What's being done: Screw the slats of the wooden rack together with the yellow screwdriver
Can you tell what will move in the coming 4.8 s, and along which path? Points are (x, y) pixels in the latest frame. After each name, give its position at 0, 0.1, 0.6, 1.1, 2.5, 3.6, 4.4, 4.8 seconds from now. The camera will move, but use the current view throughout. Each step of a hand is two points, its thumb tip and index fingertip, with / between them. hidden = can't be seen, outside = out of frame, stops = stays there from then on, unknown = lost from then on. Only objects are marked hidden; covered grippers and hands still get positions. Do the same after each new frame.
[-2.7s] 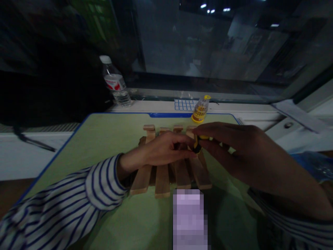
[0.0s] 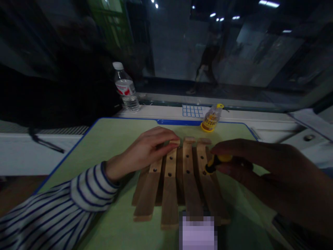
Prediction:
left hand: (176, 148)/(181, 142) (175, 147)/(180, 142) (181, 190)/(192, 169) (189, 224)/(222, 216) (217, 175)/(212, 163) (214, 173)/(209, 169) (213, 175)/(212, 171) (212, 174)/(208, 167)
right hand: (227, 168)/(208, 157) (226, 167)/(209, 156) (227, 167)/(208, 158) (225, 167)/(214, 166) (228, 166)/(216, 156) (235, 169)/(213, 153) (227, 166)/(218, 161) (229, 173)/(214, 155)

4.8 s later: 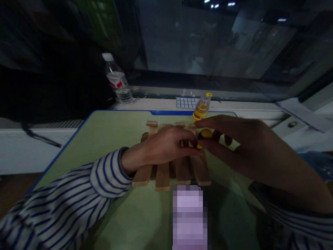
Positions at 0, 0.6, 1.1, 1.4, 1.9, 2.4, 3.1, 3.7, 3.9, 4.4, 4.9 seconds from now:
left hand: (199, 152)/(196, 148) (196, 151)/(199, 152) (186, 134)/(194, 125) (187, 134)/(195, 125) (189, 134)/(195, 126) (188, 134)/(195, 127) (188, 139)/(195, 127) (188, 139)/(196, 125) (188, 140)/(197, 125) (188, 140)/(196, 126) (191, 142)/(197, 126)
right hand: (207, 144)/(196, 132) (207, 140)/(203, 137) (205, 140)/(195, 131) (205, 139)/(200, 134) (206, 139)/(201, 133) (204, 139)/(196, 134) (209, 143)/(194, 132) (203, 144)/(192, 131) (209, 145)/(191, 128) (211, 138)/(197, 131) (205, 142)/(207, 139)

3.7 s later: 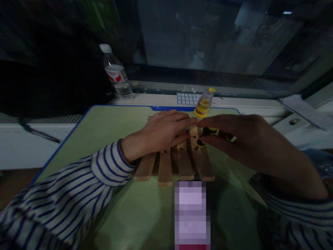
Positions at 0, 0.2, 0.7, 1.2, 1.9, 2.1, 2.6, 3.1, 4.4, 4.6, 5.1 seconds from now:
left hand: (190, 135)/(198, 121) (190, 136)/(199, 121) (190, 136)/(198, 121) (193, 138)/(199, 122) (203, 147)/(203, 143) (202, 148)/(203, 144) (200, 148)/(203, 148) (202, 147)/(202, 145) (201, 147)/(201, 144) (201, 147)/(200, 146) (199, 147)/(203, 148)
right hand: (207, 140)/(195, 127) (213, 141)/(195, 123) (215, 134)/(200, 127) (210, 137)/(211, 135) (207, 135)/(202, 122) (217, 136)/(202, 127) (214, 136)/(208, 135) (212, 139)/(202, 131) (208, 138)/(201, 130) (217, 138)/(200, 128) (212, 137)/(208, 133)

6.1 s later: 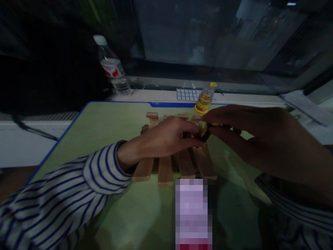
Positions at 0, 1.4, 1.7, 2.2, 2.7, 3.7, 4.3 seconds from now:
right hand: (219, 130)/(202, 126) (216, 133)/(202, 128) (210, 132)/(205, 129) (208, 132)/(210, 129) (215, 133)/(203, 125) (212, 130)/(212, 127) (216, 131)/(205, 131)

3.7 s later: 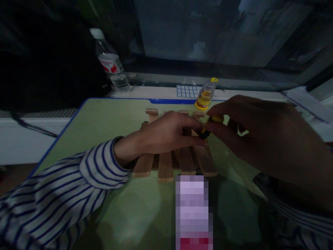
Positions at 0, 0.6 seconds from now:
right hand: (213, 127)/(212, 123) (217, 127)/(206, 127)

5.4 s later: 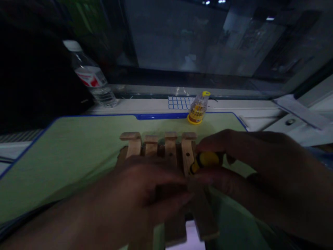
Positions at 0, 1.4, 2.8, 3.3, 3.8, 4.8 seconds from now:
left hand: (185, 186)/(193, 189) (196, 172)/(199, 166) (192, 172)/(198, 176) (192, 172)/(198, 174) (174, 150)/(183, 133) (171, 150)/(179, 136)
right hand: (205, 176)/(195, 160) (212, 168)/(194, 160) (207, 172)/(193, 157) (207, 173)/(196, 160) (208, 169)/(189, 149) (213, 172)/(200, 163)

